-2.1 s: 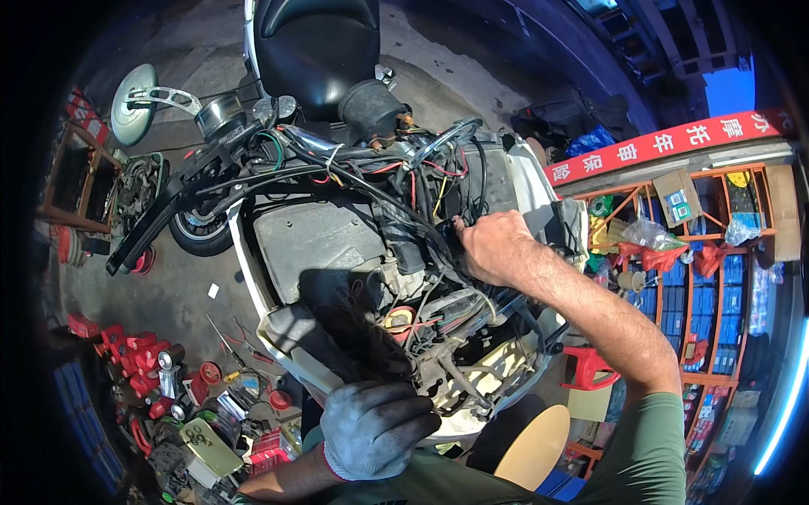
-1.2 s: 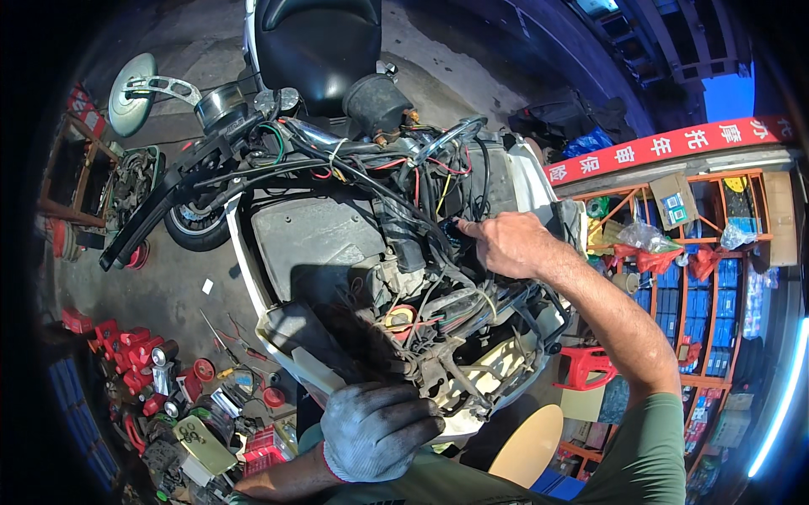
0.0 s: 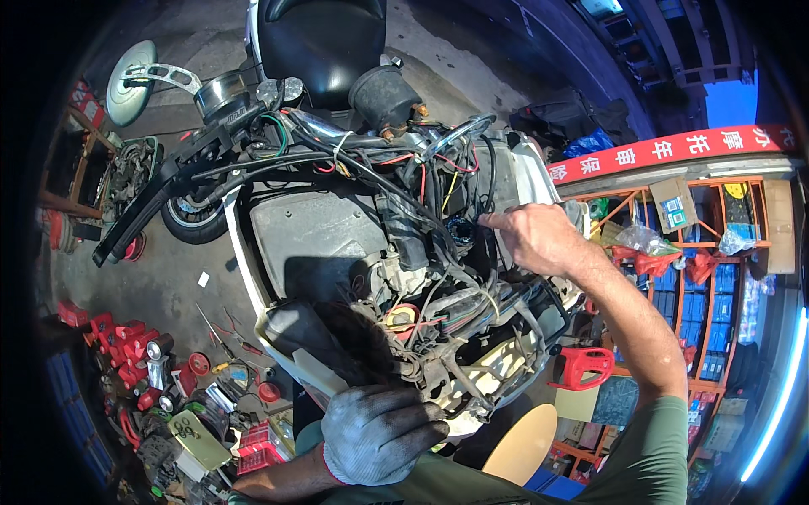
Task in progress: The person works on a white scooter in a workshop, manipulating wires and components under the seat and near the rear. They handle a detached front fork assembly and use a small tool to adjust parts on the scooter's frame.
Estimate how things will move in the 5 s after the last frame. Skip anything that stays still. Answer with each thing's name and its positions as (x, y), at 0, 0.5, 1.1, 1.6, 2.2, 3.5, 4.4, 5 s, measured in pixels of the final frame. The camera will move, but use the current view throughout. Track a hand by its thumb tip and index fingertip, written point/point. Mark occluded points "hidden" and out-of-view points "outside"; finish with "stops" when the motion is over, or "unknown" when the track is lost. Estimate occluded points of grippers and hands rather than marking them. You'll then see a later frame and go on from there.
right hand: (513, 241)/(485, 221) (511, 241)/(487, 227) (496, 243)/(479, 227) (492, 254)/(474, 240) (490, 241)/(467, 226) (475, 251)/(457, 230) (459, 235)/(470, 242) (480, 239)/(468, 212)

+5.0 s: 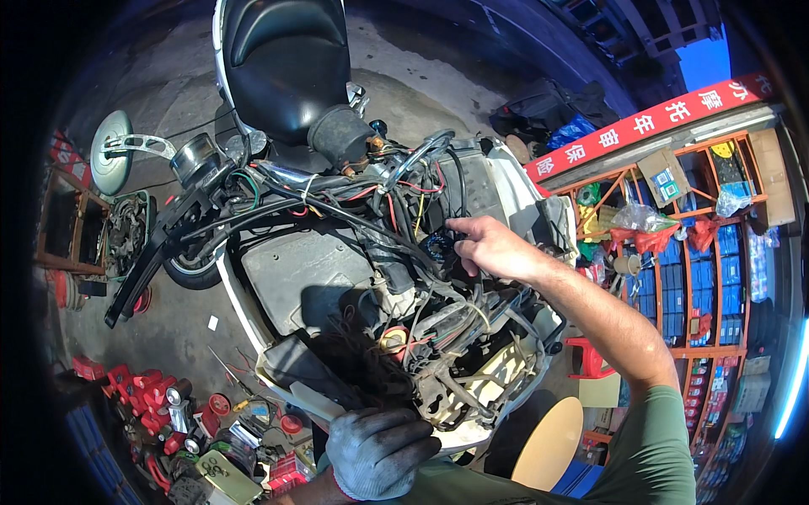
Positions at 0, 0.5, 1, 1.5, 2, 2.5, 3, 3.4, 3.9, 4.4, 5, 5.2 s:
right hand: (461, 252)/(447, 227) (456, 251)/(434, 229) (462, 262)/(439, 230) (463, 273)/(444, 248) (454, 266)/(440, 242) (465, 252)/(449, 238) (449, 258)/(433, 244) (454, 253)/(441, 246) (466, 252)/(449, 246) (474, 254)/(450, 239) (484, 254)/(457, 242) (476, 256)/(447, 247)

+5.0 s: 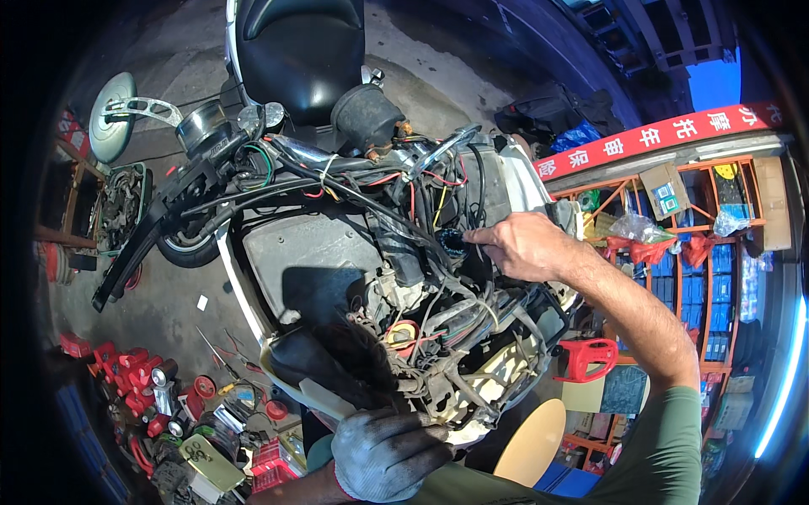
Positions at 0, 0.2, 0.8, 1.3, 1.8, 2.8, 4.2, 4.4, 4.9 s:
left hand: (422, 463)/(440, 449) (422, 461)/(439, 449) (421, 460)/(439, 451) (420, 459)/(440, 449) (423, 455)/(441, 446) (428, 447)/(443, 435) (362, 390)/(380, 376) (359, 387)/(375, 374) (362, 386)/(375, 372)
right hand: (497, 252)/(470, 238) (489, 254)/(459, 242) (494, 263)/(472, 247) (484, 284)/(473, 249) (484, 277)/(473, 248) (488, 279)/(470, 254) (568, 402)/(554, 377) (572, 405)/(561, 384) (564, 414)/(545, 396)

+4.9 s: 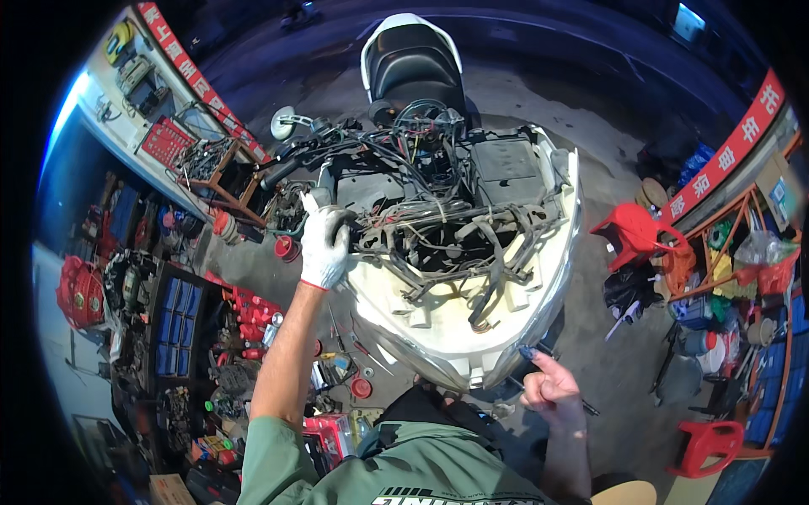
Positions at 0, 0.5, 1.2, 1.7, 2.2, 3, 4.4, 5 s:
left hand: (343, 229)/(348, 216) (346, 228)/(349, 213) (348, 228)/(351, 214) (315, 237)/(313, 221) (331, 420)/(336, 422) (398, 465)/(401, 465) (391, 337)/(393, 335) (400, 395)/(402, 389)
right hand: (547, 386)/(527, 349) (517, 383)/(493, 351) (523, 389)/(498, 356) (461, 387)/(440, 347) (370, 379)/(363, 359) (397, 419)/(386, 404) (427, 364)/(417, 348) (444, 375)/(437, 358)

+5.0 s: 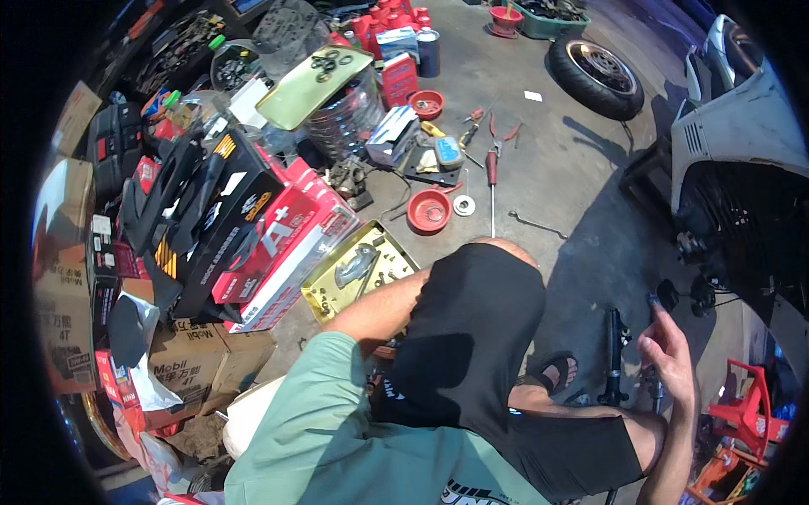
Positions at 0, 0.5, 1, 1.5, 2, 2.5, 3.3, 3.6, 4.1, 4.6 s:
left hand: (514, 288)/(521, 283) (515, 272)/(512, 270) (493, 263)/(501, 261) (496, 268)/(501, 266) (498, 273)/(502, 270) (527, 255)/(533, 256) (668, 240)/(667, 239) (638, 289)/(642, 284) (641, 313)/(645, 309) (649, 385)/(650, 378)
right hand: (646, 341)/(653, 301) (649, 339)/(662, 301) (664, 341)/(678, 314) (665, 340)/(677, 316) (666, 349)/(678, 320) (639, 414)/(652, 384) (663, 417)/(684, 380) (675, 429)/(689, 401) (676, 429)/(691, 408) outside/(681, 501)

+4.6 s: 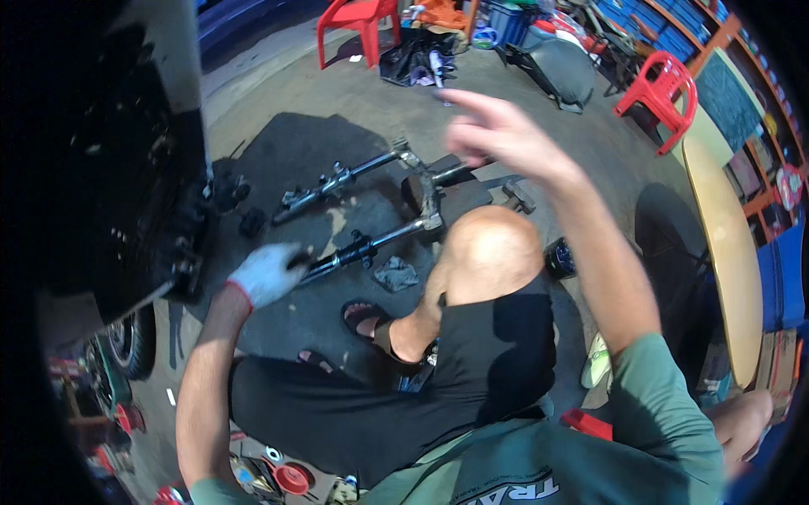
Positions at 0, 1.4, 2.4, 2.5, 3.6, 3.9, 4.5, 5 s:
scooter front fork assembly with black steering stem: (425, 188) (425, 188) (426, 184) (424, 186) (430, 158) (406, 168) (329, 190) (303, 212)
left hand: (303, 269)/(303, 260) (271, 283)/(270, 277) (428, 203)/(401, 196) (435, 207)/(407, 201) (448, 195)/(439, 187) (424, 215)/(415, 204) (365, 238)/(364, 232) (349, 253)/(346, 255)
right hand: (449, 138)/(435, 101) (585, 273)/(582, 259) (573, 275)/(572, 263) (572, 269)/(571, 260) (570, 190)/(562, 174) (577, 146)/(557, 126) (447, 158)/(424, 144) (432, 159)/(411, 145)

